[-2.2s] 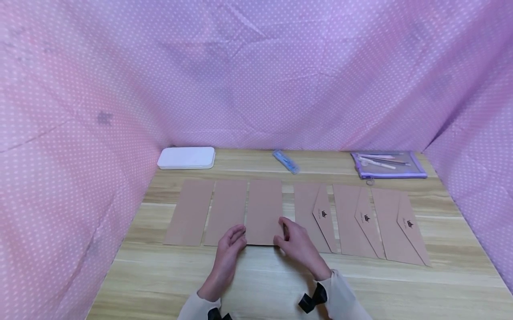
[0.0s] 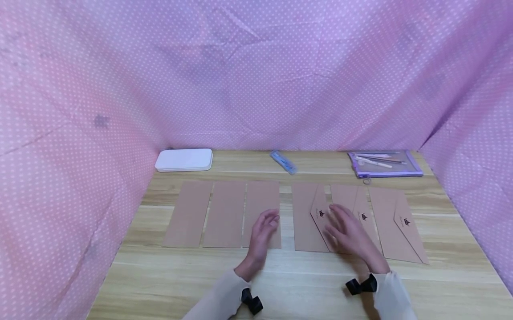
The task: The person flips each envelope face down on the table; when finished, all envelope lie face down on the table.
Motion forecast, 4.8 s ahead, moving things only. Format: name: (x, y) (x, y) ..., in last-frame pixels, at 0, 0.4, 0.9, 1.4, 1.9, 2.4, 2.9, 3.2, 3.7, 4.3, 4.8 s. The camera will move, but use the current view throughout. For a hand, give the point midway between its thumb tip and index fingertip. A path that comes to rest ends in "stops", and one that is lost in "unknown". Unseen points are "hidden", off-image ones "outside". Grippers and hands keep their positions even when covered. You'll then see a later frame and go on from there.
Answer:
left hand: (275, 219) (285, 217) (287, 211) (280, 210) (281, 209) (282, 207) (282, 206) (282, 206) (284, 203) (287, 200) (291, 201)
right hand: (329, 218) (323, 220) (320, 225) (319, 225) unknown

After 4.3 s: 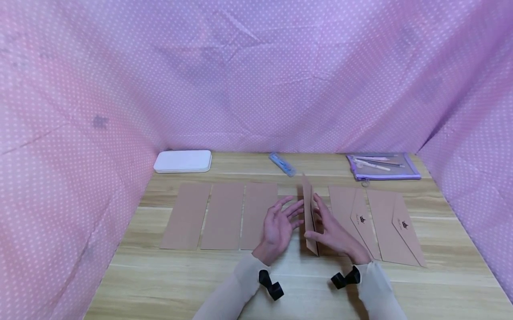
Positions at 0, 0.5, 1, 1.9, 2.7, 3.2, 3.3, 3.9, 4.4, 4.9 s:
brown paper envelope: (309, 214) (310, 214) (312, 214) (319, 216) (321, 215) (323, 211) (323, 211) (318, 206) (312, 205) (305, 216)
left hand: (286, 202) (290, 203) (295, 206) (303, 214) (297, 216) (303, 226) (305, 228) (302, 226) (298, 226) (292, 235)
right hand: (309, 214) (307, 213) (310, 211) (328, 213) (334, 212) (336, 209) (335, 209) (333, 211) (330, 225) (322, 234)

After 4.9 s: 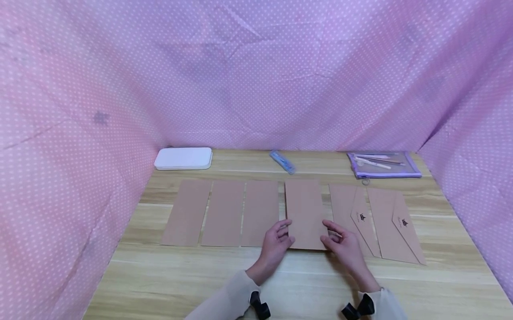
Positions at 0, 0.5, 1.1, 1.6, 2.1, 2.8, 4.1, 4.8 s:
left hand: (293, 232) (287, 235) (284, 232) (284, 232) (282, 232) (289, 223) (337, 218) (329, 216)
right hand: (322, 232) (318, 232) (316, 232) (314, 235) (313, 235) (323, 229) (365, 228) (363, 230)

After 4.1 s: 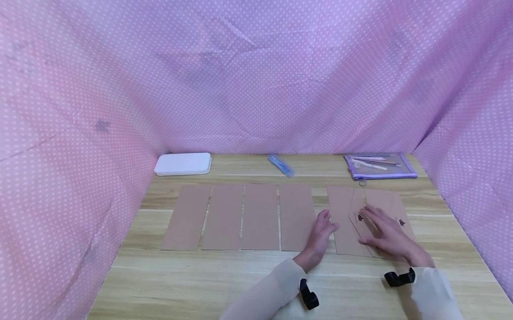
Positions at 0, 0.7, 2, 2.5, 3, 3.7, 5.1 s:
left hand: (334, 218) (326, 216) (324, 214) (323, 209) (325, 205) (333, 204) (337, 215)
right hand: (362, 228) (360, 230) (358, 229) (355, 220) (354, 217) (351, 215) (365, 214)

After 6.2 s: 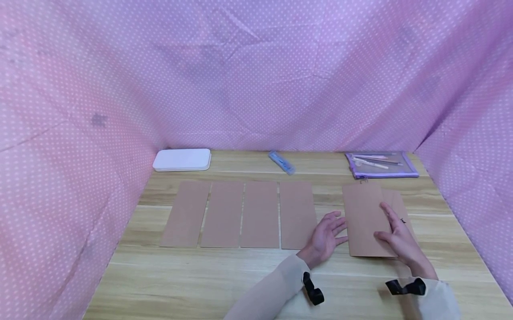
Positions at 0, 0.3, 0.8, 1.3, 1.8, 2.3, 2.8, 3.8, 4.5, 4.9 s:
brown paper envelope: (367, 220) (367, 219) (367, 218) (365, 216) (361, 211) (351, 208) (348, 212) (340, 214) (337, 215) (336, 216)
left hand: (339, 217) (341, 220) (341, 224) (347, 229) (343, 226) (336, 225) (334, 229) (328, 236) stops
right hand: (381, 219) (381, 219) (383, 219) (380, 216) (378, 217) (375, 229) (370, 236) (362, 236) stops

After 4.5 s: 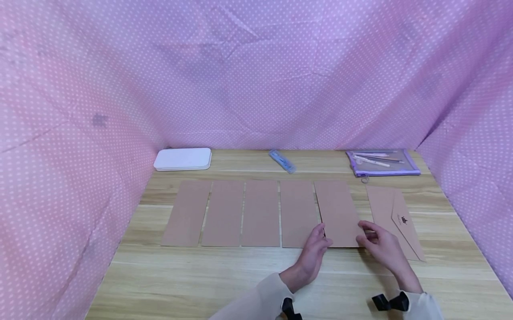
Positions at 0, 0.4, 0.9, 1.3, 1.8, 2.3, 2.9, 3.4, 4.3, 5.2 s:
left hand: (328, 234) (328, 234) (340, 230) (359, 230) (372, 235) (384, 241) (387, 233) (384, 229) (376, 225) (373, 222)
right hand: (358, 233) (359, 233) (369, 232) (394, 228) (401, 226) (403, 227) (399, 230) stops

